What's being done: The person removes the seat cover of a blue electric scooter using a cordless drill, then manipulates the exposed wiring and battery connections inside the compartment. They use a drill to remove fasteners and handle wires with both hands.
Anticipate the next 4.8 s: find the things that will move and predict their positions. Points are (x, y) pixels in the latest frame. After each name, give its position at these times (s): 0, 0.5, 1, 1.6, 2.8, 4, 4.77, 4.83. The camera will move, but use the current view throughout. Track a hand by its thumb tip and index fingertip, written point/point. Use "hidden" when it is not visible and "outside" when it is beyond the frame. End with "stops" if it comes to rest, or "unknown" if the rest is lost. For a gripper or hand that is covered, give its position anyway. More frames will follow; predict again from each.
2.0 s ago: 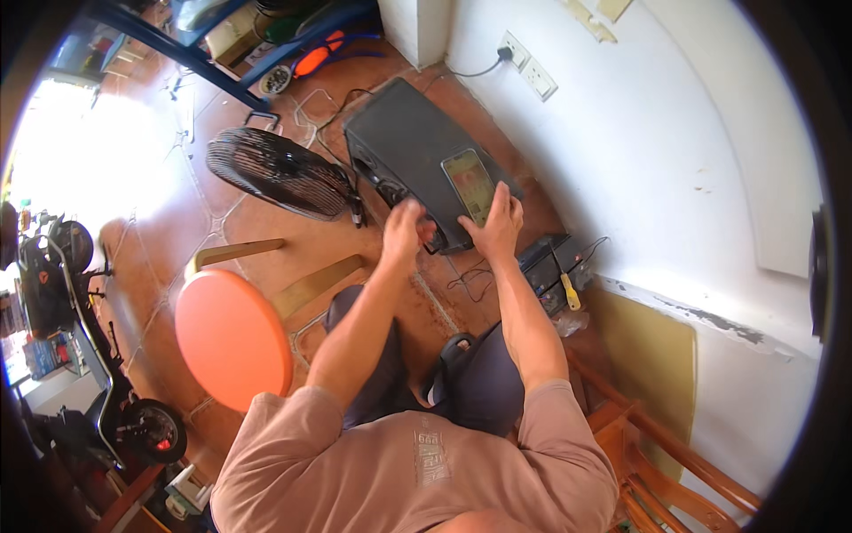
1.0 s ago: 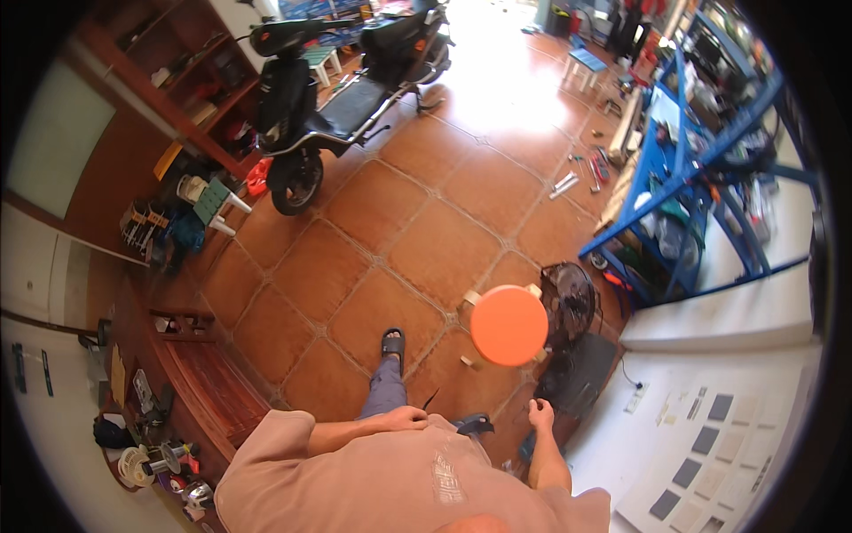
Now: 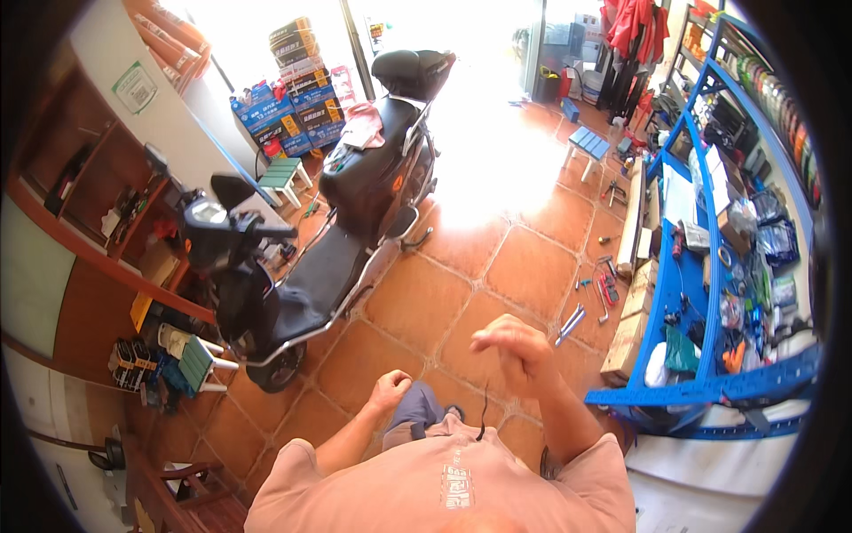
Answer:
pink cloth: (363, 123) (363, 123) (363, 123) (363, 123) (570, 212) (731, 121) (721, 137) (721, 137)
small white controller box with wires: (354, 136) (354, 136) (354, 136) (354, 137) (528, 107) (624, 141) (721, 222) (721, 235)
left hand: (411, 380)/(412, 382) (456, 224)/(454, 227) (389, 145)/(370, 135) (365, 147)/(337, 148) (522, 93)/(534, 108) (633, 126)/(632, 134) (721, 179)/(734, 186) (725, 191)/(735, 200)
right hand: (498, 350)/(477, 341) (540, 95)/(532, 89) (568, 218)/(568, 220) (495, 134)/(493, 136) (567, 214)/(570, 221) (733, 117)/(738, 121) (589, 233)/(588, 229) (578, 230)/(578, 228)

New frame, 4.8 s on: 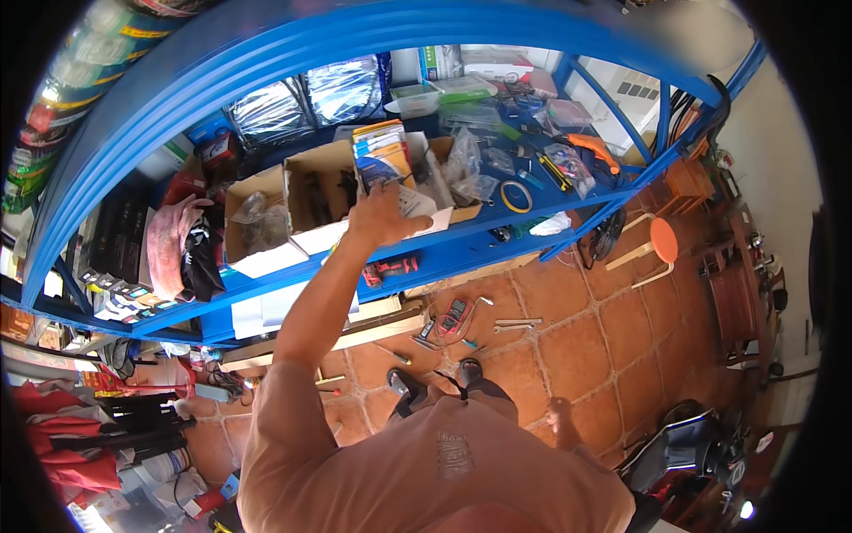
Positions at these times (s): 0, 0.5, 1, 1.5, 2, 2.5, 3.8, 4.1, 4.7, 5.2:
small white controller box with wires: (414, 204) (393, 196) (375, 190) hidden hidden hidden hidden hidden hidden hidden
left hand: (423, 224)/(386, 187) (425, 203)/(402, 199) (418, 481)/(418, 482) outside outside outside outside outside unknown
right hand: (547, 397)/(545, 399) (556, 374)/(555, 378) (498, 347)/(501, 351) (383, 429)/(385, 427) (333, 460)/(336, 457) outside outside outside outside outside

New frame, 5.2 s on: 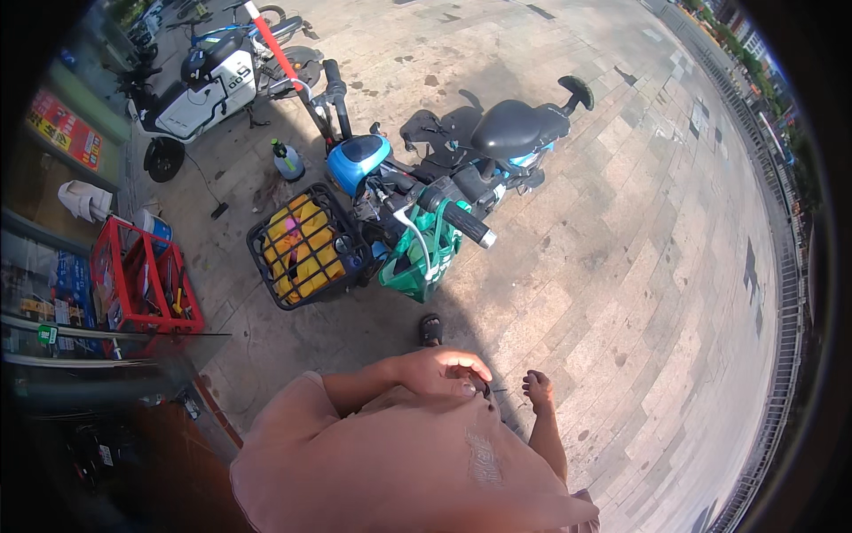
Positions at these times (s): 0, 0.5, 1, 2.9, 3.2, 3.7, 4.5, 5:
blue electric scooter with basket: (426, 187) (426, 187) (426, 187) (446, 205) (440, 202) (415, 203) (400, 208) (388, 203)
left hand: (468, 393)/(486, 380) (467, 257)/(466, 259) (451, 255)/(444, 264) (421, 269)/(394, 282) (430, 262)/(408, 277) (470, 272)/(452, 301) (589, 380)/(585, 468) (647, 398)/(649, 499)
right hand: (532, 376)/(530, 374) (582, 298)/(578, 301) (547, 153)/(543, 158) (567, 105)/(560, 110) (564, 102)/(556, 106) (558, 96)/(549, 102) (554, 100)/(539, 105) (549, 105)/(536, 117)

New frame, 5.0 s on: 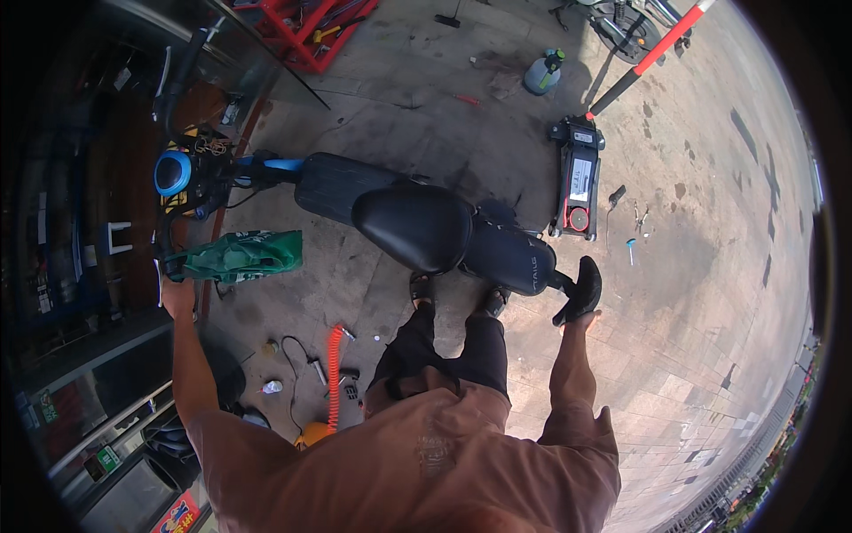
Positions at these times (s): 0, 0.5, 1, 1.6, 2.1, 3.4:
blue electric scooter with basket: (370, 203) (363, 201) (363, 202) (361, 200) (360, 201) (406, 206)
left hand: (185, 276)/(170, 274) (194, 277)/(183, 273) (213, 259)/(208, 255) (215, 255)/(207, 245) (216, 251)/(213, 249) (201, 247)/(187, 234)
right hand: (602, 310)/(585, 300) (596, 307)/(580, 303) (595, 304)/(579, 305) (597, 302)/(578, 300) (591, 296)/(576, 284) (634, 293)/(623, 292)

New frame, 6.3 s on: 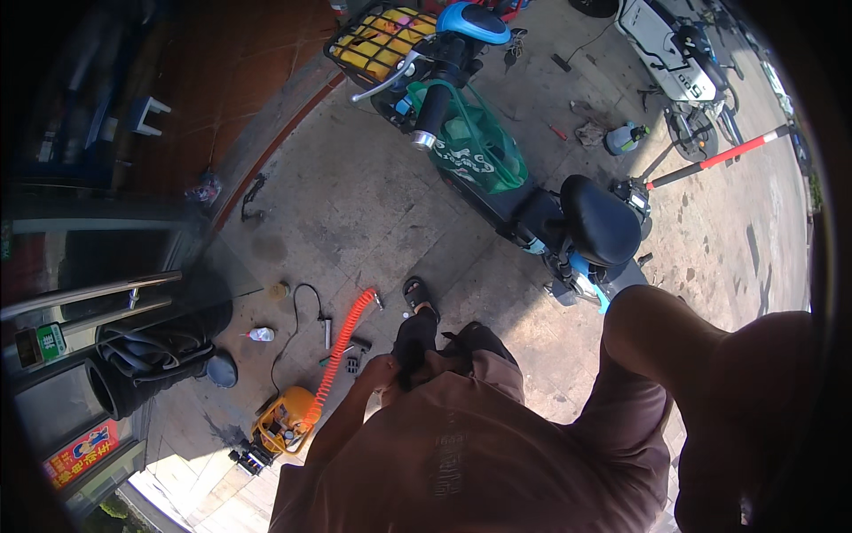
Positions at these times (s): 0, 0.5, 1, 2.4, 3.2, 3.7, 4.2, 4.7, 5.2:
red cordless drill with wire brush: hidden hidden hidden (124, 77) (124, 77) (123, 79) (118, 71) (105, 50) (100, 54)
left hand: (398, 368)/(394, 369) (338, 272)/(337, 275) (279, 263)/(285, 269) (141, 36)/(153, 31) (128, 55)/(134, 57) (132, 48)/(137, 49) (125, 36)/(129, 41) (113, 50)/(114, 59) (120, 32)/(119, 47)

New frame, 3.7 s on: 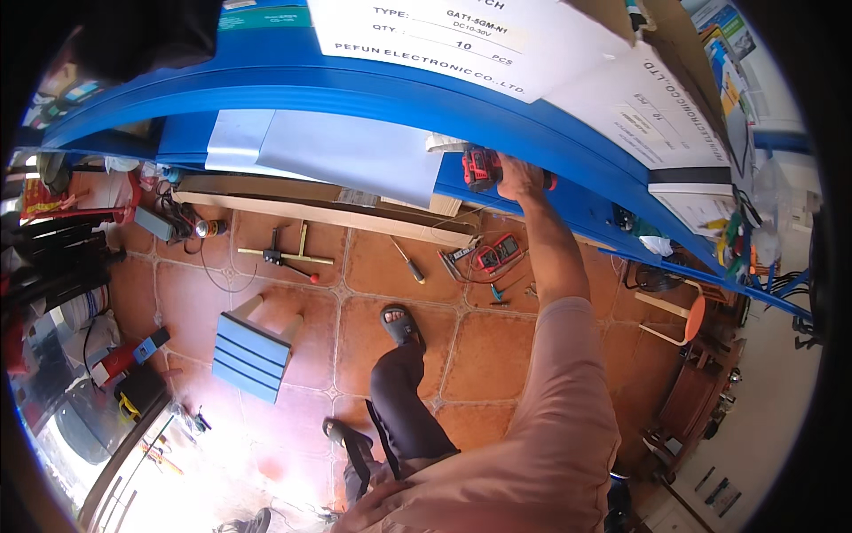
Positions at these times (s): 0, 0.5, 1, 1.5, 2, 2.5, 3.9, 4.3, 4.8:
red cordless drill with wire brush: (495, 169) (341, 404) outside outside outside outside outside stops
left hand: (392, 491)/(398, 469) outside outside outside outside outside outside outside outside
right hand: (507, 184)/(505, 152) (388, 391)/(369, 368) outside outside outside outside outside stops

